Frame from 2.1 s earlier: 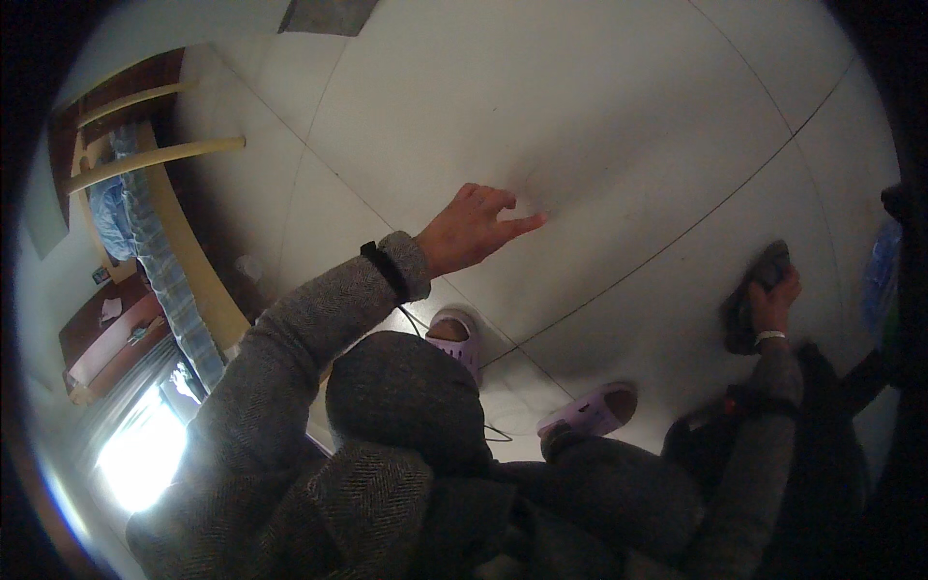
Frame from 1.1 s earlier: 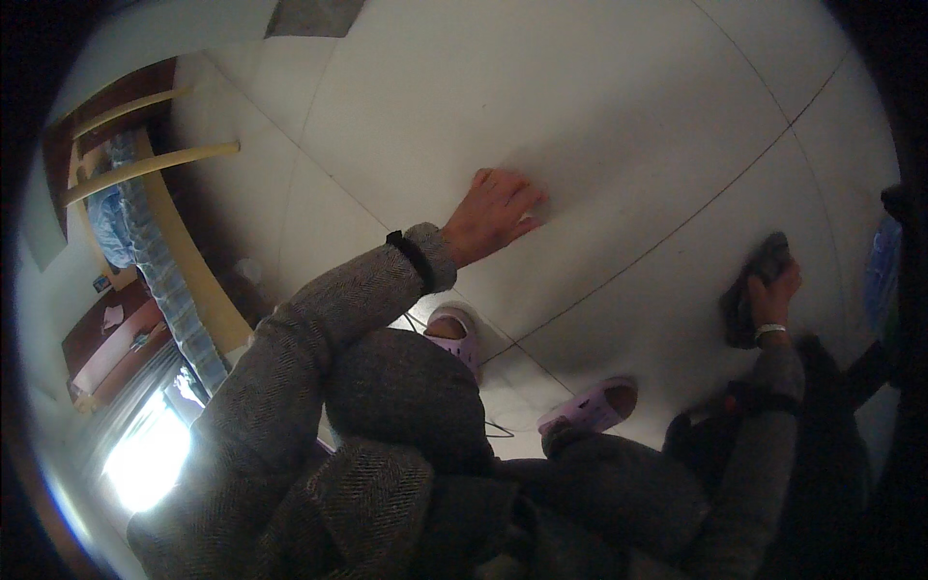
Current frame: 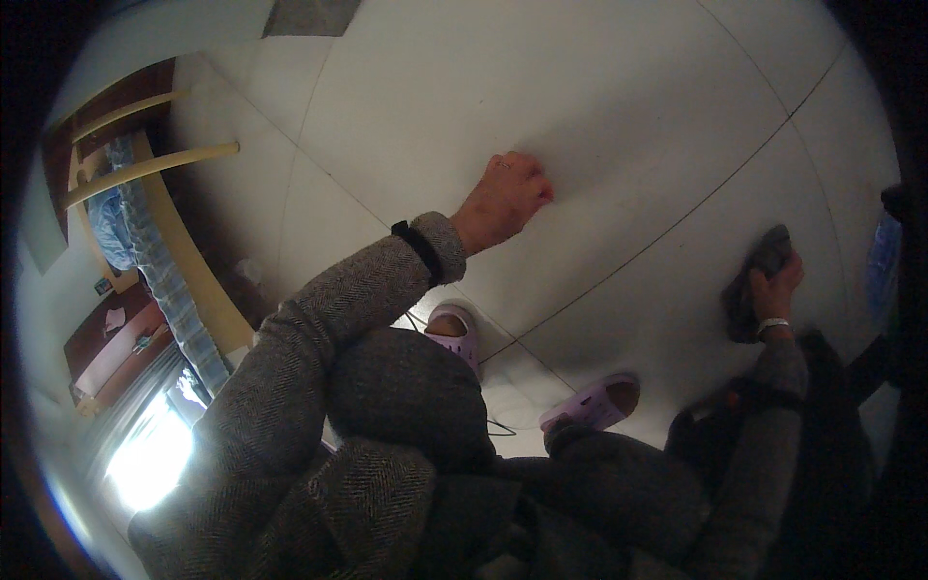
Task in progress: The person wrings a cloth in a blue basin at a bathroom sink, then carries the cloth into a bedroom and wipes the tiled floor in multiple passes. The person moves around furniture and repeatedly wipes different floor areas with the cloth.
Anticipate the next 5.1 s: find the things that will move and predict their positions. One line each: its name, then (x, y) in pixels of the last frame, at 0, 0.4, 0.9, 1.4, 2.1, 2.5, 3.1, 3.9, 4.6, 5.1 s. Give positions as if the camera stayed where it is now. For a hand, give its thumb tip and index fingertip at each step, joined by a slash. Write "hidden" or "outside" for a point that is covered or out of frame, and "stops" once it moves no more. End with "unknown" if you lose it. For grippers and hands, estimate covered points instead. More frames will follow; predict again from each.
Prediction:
dark olive-grey cleaning cloth: (754, 280) (754, 278) (756, 273) (552, 263) (580, 220) (727, 82) (596, 273) (438, 271) stops
small bit of white debris and hair: (497, 192) (486, 184) (410, 274) (319, 395) hidden hidden hidden hidden hidden hidden
left hand: (542, 201)/(544, 193) (506, 188)/(506, 176) (395, 225)/(399, 221) (309, 378)/(306, 380) (314, 391)/(312, 397) (322, 398)/(313, 393) (353, 458)/(350, 450) (343, 511)/(351, 510) (305, 532)/(315, 537) (300, 520)/(309, 524)
right hand: (760, 270)/(787, 247) (760, 268)/(787, 245) (762, 265)/(788, 246) (523, 283)/(513, 272) (545, 246)/(532, 228) (709, 117)/(723, 75) (578, 307)/(554, 290) (583, 488)/(593, 470) outside outside

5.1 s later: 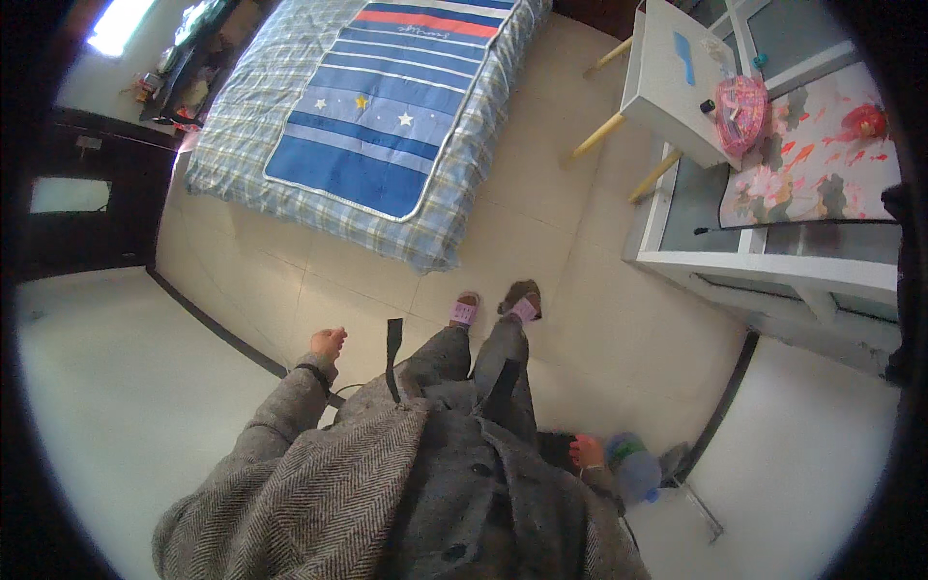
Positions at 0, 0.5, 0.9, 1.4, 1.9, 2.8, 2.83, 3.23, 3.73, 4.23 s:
left hand: (343, 327)/(345, 336) (360, 297)/(364, 307) (429, 269)/(432, 278) (381, 319)/(389, 326) (378, 266)/(383, 273) (470, 312)/(476, 313) (471, 313)/(477, 313) (422, 308)/(429, 309) (409, 260)/(415, 265) (435, 222)/(441, 230)
right hand: (579, 436)/(572, 437) (598, 405)/(596, 402) (687, 317)/(683, 315) (665, 309)/(660, 314) (661, 329)/(660, 334) (667, 196)/(663, 197) (666, 193)/(663, 194) (651, 178)/(649, 183) (664, 187)/(661, 191) (645, 112)/(644, 111)

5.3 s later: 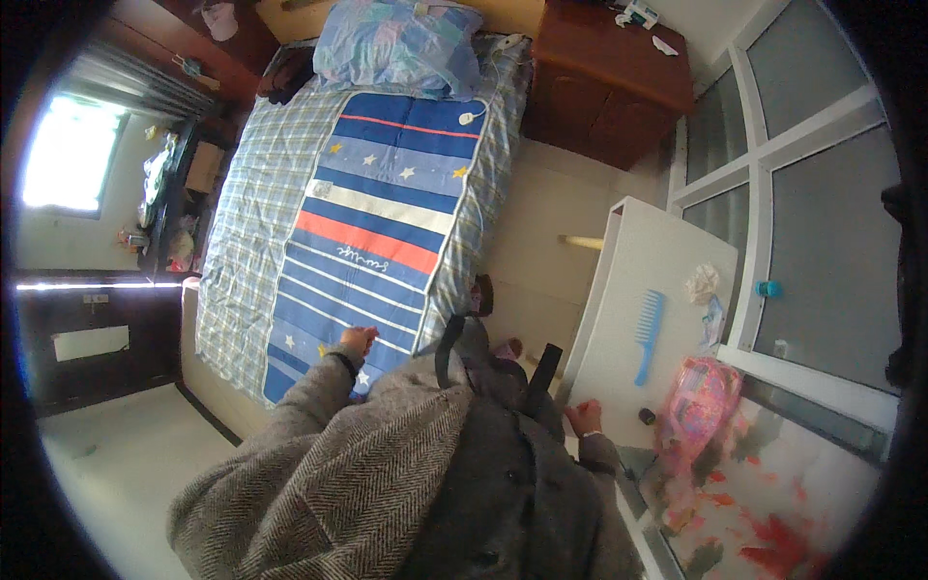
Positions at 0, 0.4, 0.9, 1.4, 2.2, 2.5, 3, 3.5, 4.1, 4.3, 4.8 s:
left hand: (376, 331)/(374, 340) (379, 294)/(377, 303) (434, 183)/(427, 188) (461, 131)/(460, 138) (575, 87)/(569, 90) (584, 94)/(577, 95) (569, 94)/(558, 87) (578, 67)/(567, 62) (598, 106)/(590, 102) (583, 122)/(573, 118) (577, 167)/(563, 159)
right hand: (564, 408)/(581, 410) (562, 404)/(568, 414) (534, 424)/(538, 426) (592, 305)/(591, 310) (583, 289)/(579, 298) (548, 274)/(548, 280) (504, 322)/(503, 325) (435, 300)/(431, 300) (420, 284)/(417, 281) (417, 328)/(415, 324) (373, 355)/(372, 350)

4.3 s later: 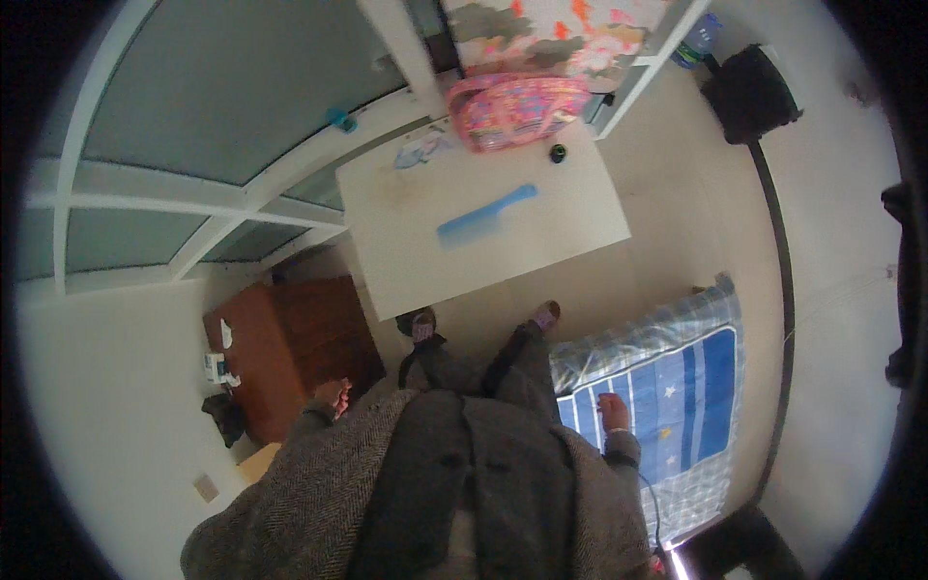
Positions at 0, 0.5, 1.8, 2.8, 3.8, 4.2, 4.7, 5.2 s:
left hand: (344, 376)/(348, 386) (385, 358)/(386, 370) (529, 313)/(519, 314) (639, 202)/(627, 205) (730, 121)/(721, 122) (754, 112)/(746, 112) (765, 141)/(757, 141) (758, 116)/(751, 115)
right hand: (602, 397)/(600, 397) (643, 411)/(640, 413) (752, 347)/(747, 348) (781, 316)/(777, 320) (780, 322)/(775, 322) (758, 306)/(754, 304) (728, 364)/(721, 369) (761, 365)/(756, 364)

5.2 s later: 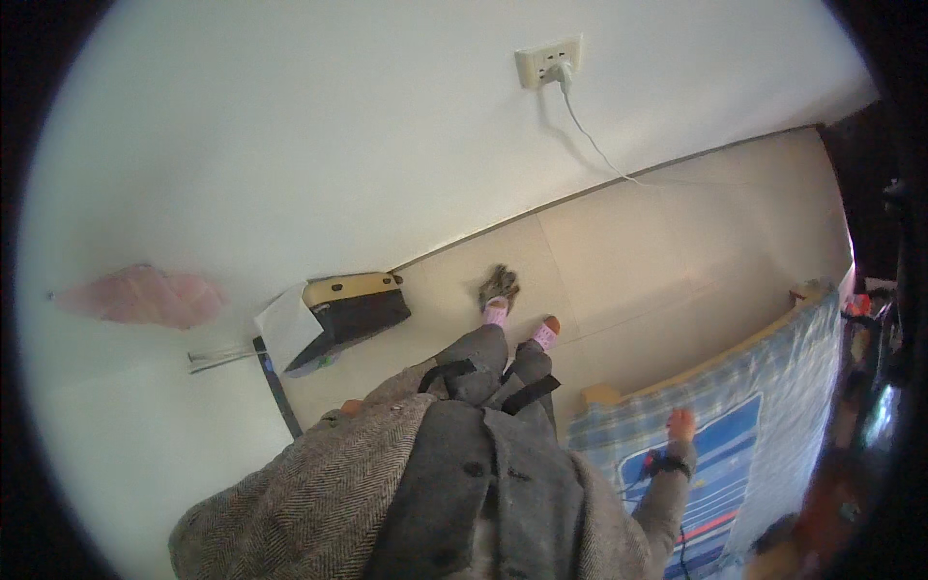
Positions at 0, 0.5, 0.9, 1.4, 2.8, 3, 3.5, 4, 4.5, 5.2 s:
left hand: (372, 408)/(375, 406) (352, 382)/(353, 380) (375, 381)/(376, 378) (396, 355)/(397, 350) (441, 257)/(435, 260) (431, 270)/(424, 274) (430, 312)/(421, 318) (517, 232)/(513, 231) (520, 219)/(514, 222) (592, 205)/(586, 209)
right hand: (675, 410)/(670, 414) (548, 507)/(545, 506) (593, 489)/(588, 489) (604, 497)/(599, 498) (601, 431)/(597, 434) (630, 437)/(625, 441) (698, 361)/(695, 366) (545, 493)/(537, 492) (582, 469)/(575, 469) (580, 465)/(573, 463)

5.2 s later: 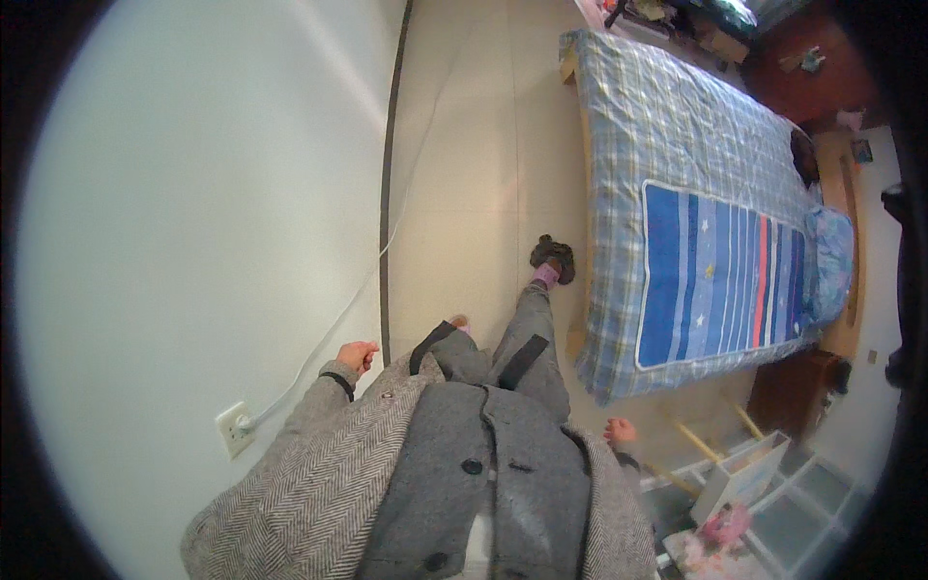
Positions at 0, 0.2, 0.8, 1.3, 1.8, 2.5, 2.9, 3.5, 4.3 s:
left hand: (373, 343)/(376, 350) (386, 329)/(389, 336) (443, 336)/(447, 339) (441, 336)/(442, 341) (443, 325)/(449, 330) (434, 283)/(438, 285) (413, 234)/(422, 236) (388, 233)/(397, 237) (401, 108)/(408, 110)
right hand: (613, 417)/(609, 420) (631, 375)/(627, 378) (674, 257)/(671, 261) (674, 231)/(673, 238) (679, 221)/(676, 217) (640, 139)/(639, 140) (603, 94)/(608, 100) (604, 105)/(611, 114) (520, 71)/(524, 75)

